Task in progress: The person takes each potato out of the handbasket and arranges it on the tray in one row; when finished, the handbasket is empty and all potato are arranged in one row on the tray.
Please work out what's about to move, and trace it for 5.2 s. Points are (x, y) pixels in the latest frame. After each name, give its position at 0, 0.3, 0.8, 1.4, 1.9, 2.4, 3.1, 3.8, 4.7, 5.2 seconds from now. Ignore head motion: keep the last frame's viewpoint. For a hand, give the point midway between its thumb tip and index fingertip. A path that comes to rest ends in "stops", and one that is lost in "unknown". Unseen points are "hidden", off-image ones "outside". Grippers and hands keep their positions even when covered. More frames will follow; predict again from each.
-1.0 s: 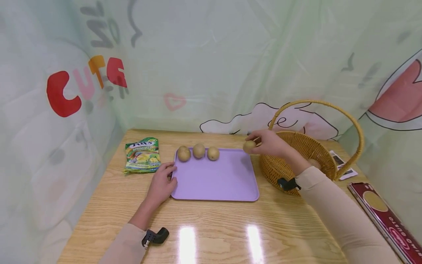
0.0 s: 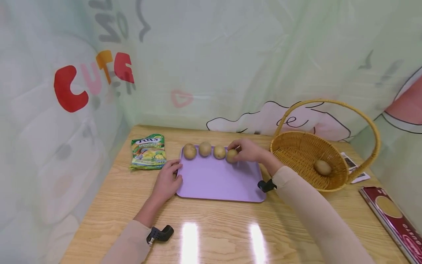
small yellow-brown potato: (322, 167) (322, 167) (322, 167) (322, 167) (322, 167) (322, 167) (322, 167) (320, 166) (314, 168) (304, 160)
right hand: (240, 155) (242, 150) (246, 147) (257, 141) (275, 139) (296, 141) (318, 152) (323, 162) (318, 164) (310, 157)

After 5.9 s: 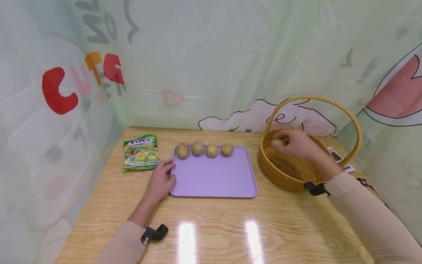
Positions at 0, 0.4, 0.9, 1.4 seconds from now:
small yellow-brown potato: (278, 145) (266, 144) (249, 143) (240, 148)
right hand: (283, 144) (272, 142) (256, 142) (246, 146)

